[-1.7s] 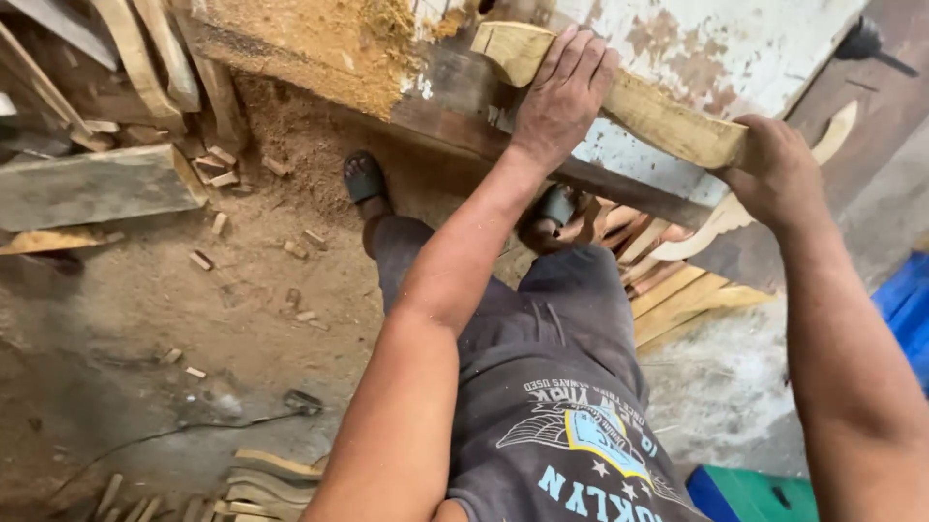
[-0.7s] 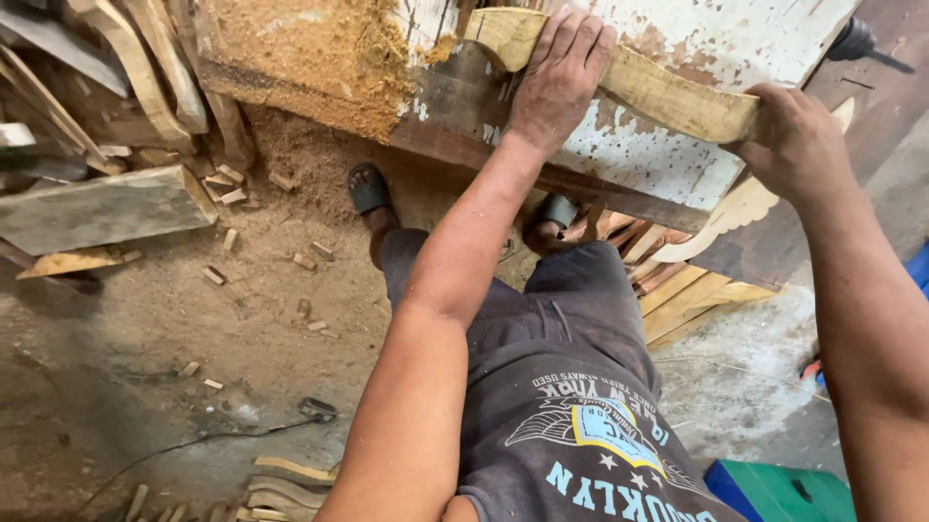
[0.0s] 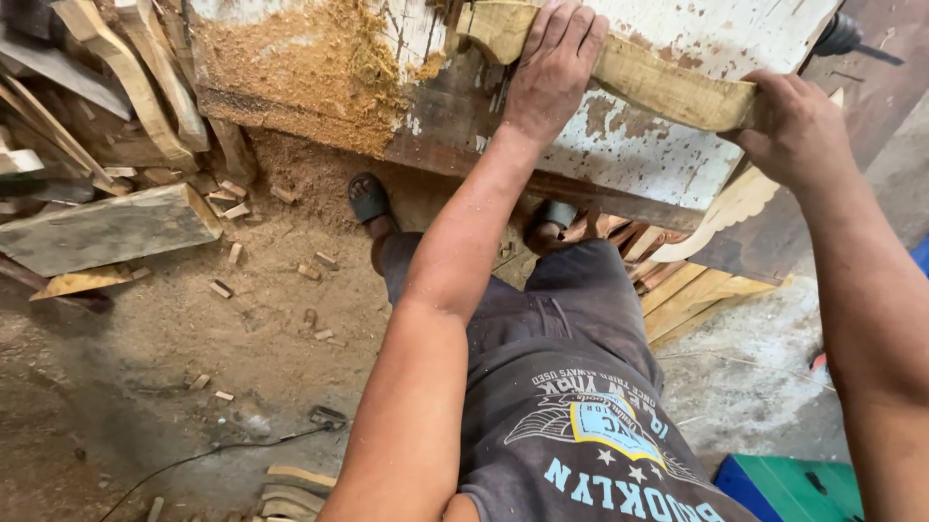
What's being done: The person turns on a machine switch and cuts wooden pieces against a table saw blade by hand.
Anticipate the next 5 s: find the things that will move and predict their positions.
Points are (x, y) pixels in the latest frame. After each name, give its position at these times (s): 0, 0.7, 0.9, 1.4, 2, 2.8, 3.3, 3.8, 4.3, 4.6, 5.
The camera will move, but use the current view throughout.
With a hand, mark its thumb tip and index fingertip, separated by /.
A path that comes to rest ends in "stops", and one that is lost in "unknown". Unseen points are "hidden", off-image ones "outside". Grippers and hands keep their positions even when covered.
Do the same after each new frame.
curved wooden furniture leg: (621, 67) (637, 19) (548, 256) (157, 139) (194, 162) stops
curved wooden furniture leg: hidden hidden hidden hidden outside (608, 156) (611, 116) (610, 115) (610, 114) stops
left hand: (578, 44)/(601, 6) (562, 20)/outside (489, 254)/(477, 231) (224, 238)/(164, 254) (353, 276)/(328, 275) (560, 147)/(582, 105) (578, 135)/(572, 71) (585, 136)/(574, 65) (590, 126)/(576, 62) (588, 127)/(579, 62) (594, 118)/(583, 57)
right hand: (728, 132)/(756, 90) (736, 107)/(760, 68) (671, 218)/(657, 181) (575, 279)/(578, 226) outside (660, 182)/(664, 145) (661, 150)/(674, 113) (659, 146)/(671, 105) (659, 144)/(670, 105) (662, 143)/(672, 105) (668, 140)/(677, 99)

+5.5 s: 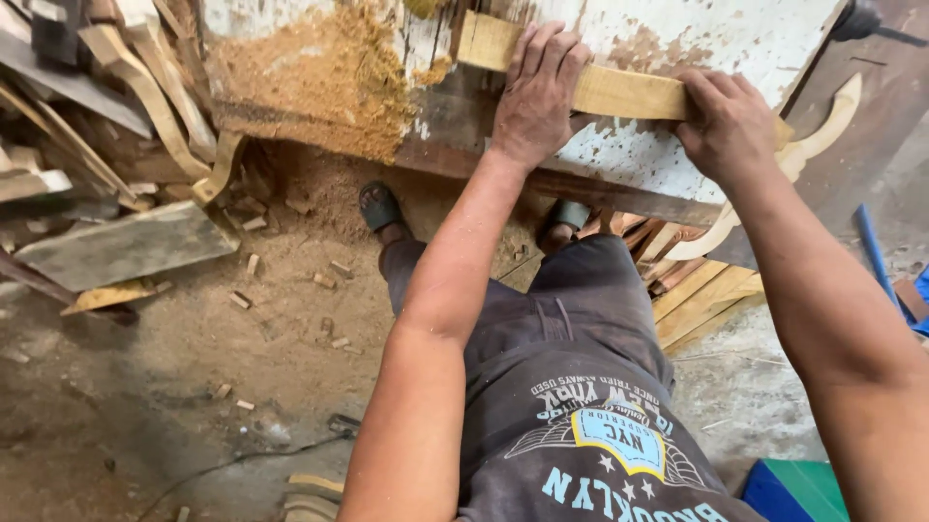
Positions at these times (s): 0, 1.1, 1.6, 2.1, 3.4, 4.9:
curved wooden furniture leg: (624, 93) (643, 92) (635, 83) (663, 50) (622, 103) (629, 84)
left hand: (601, 112)/(591, 41) (627, 118)/(595, 45) (624, 110)/(594, 34) (636, 58)/(642, 6) (588, 92)/(596, 65) (593, 76)/(603, 45)
right hand: (681, 127)/(686, 82) (691, 123)/(699, 85) (687, 112)/(691, 90) (703, 69)/(758, 57) (698, 146)/(741, 104) (712, 129)/(756, 83)

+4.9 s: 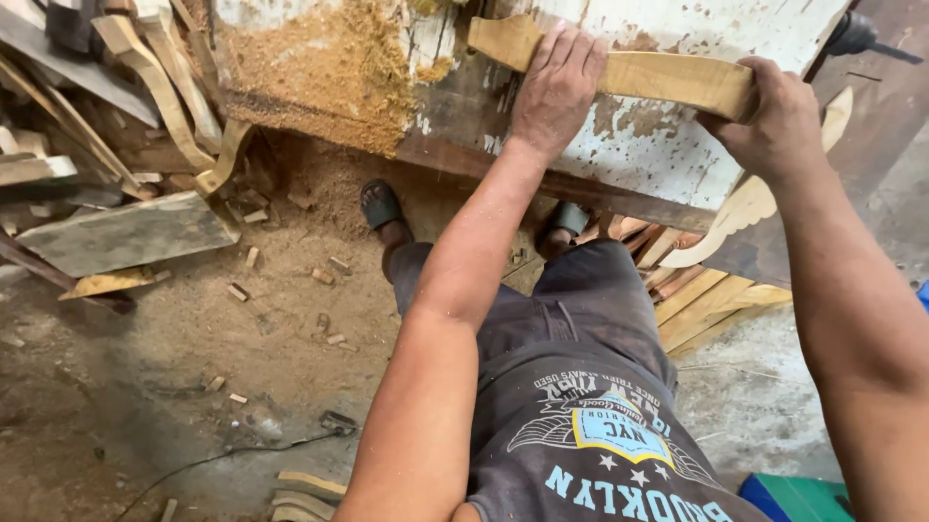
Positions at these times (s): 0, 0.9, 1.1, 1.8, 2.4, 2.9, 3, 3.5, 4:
curved wooden furniture leg: (624, 74) (621, 81) (616, 84) (621, 85) (624, 73) (639, 51) (632, 107) (607, 151) (613, 156)
left hand: (589, 65)/(599, 33) (584, 71)/(594, 40) (583, 76)/(591, 46) (587, 71)/(598, 40) (590, 63)/(602, 34) (599, 69)/(611, 42) (603, 104)/(613, 72) (534, 173)/(540, 155) (456, 76)/(418, 37)
right hand: (705, 121)/(748, 75) (699, 125)/(743, 76) (693, 133)/(734, 82) (702, 132)/(743, 84) (707, 125)/(751, 77) (709, 125)/(755, 92) (714, 145)/(751, 121) (661, 207)/(715, 148) (680, 211)/(696, 176)

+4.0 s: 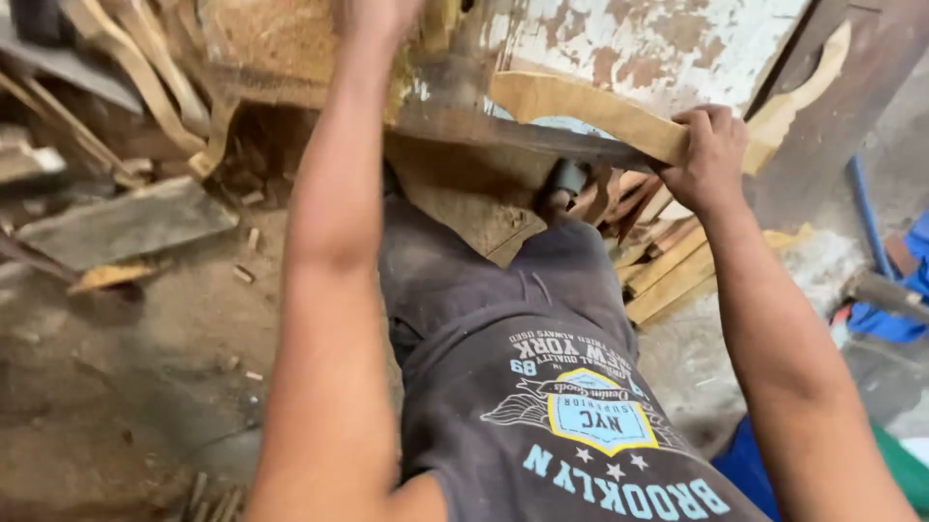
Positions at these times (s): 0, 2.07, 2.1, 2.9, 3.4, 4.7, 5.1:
curved wooden furniture leg: (598, 109) (159, 130) stops
curved wooden furniture leg: hidden hidden hidden (595, 141) (609, 144) (604, 92) (606, 90)
left hand: (437, 36)/outside (415, 309)/(402, 303) (415, 299)/(402, 292) (442, 273)/(430, 256) (574, 170)/(575, 121) (553, 92)/(566, 49) (572, 107)/(569, 48)

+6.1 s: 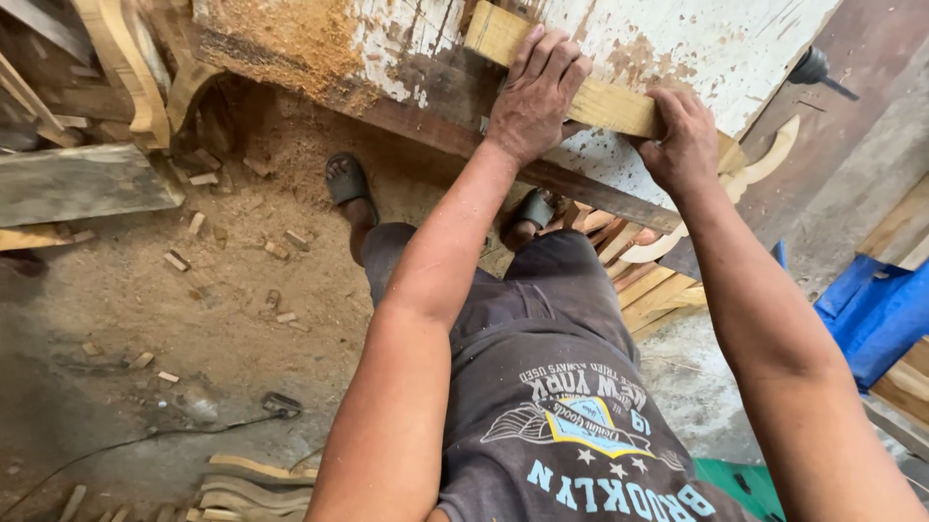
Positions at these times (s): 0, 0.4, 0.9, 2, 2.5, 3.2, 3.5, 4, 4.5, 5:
curved wooden furniture leg: (610, 106) (609, 102) (615, 102) (640, 55) (628, 136) (621, 108) (621, 107) (624, 101) (624, 98) (660, 70)
left hand: (587, 114)/(589, 54) (559, 92)/(589, 52) (556, 93)/(594, 53) unknown
right hand: (639, 136)/(652, 99) (639, 136)/(654, 94) (651, 138)/(656, 95) (704, 76)/(752, 71) (645, 154)/(704, 113) (653, 136)/(664, 90) (652, 138)/(664, 93) (656, 136)/(667, 88) (664, 135)/(670, 85) (696, 105)/(713, 59)

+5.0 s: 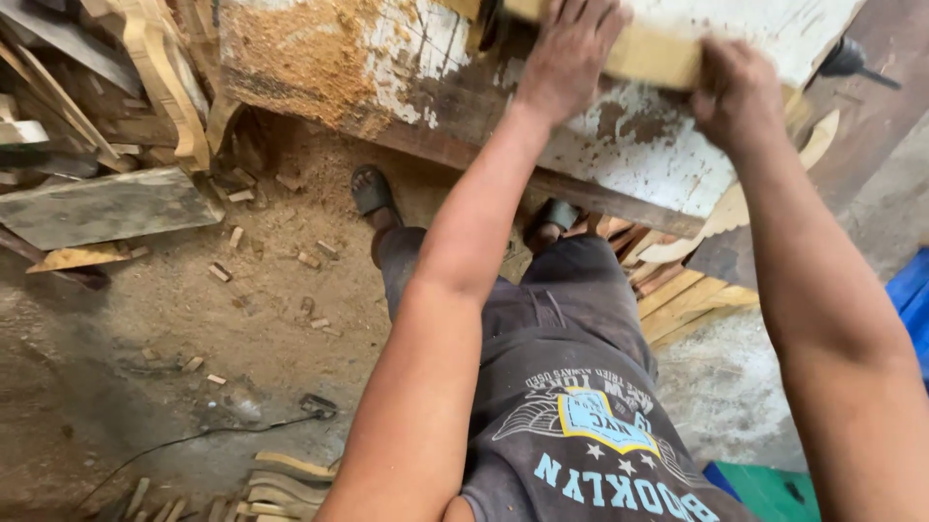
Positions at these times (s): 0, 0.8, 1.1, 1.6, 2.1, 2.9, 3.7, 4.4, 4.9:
curved wooden furniture leg: (653, 58) (627, 112) (615, 81) (618, 70) (619, 67) (618, 65) (606, 104) (239, 189) (257, 87)
left hand: (600, 71)/(626, 10) (597, 110)/(609, 79) (579, 75)/(586, 44) (579, 65)/(585, 33) (579, 64)/(590, 28) (576, 61)/(594, 25) (558, 122)/(562, 93) (263, 250)/(243, 250) (233, 152)/(230, 159)
right hand: (696, 89)/(709, 41) (655, 165)/(693, 106) (679, 130)/(718, 88) (680, 117)/(722, 72) (685, 116)/(725, 67) (682, 119)/(721, 70) (695, 142)/(725, 144) (452, 294)/(452, 267) unknown

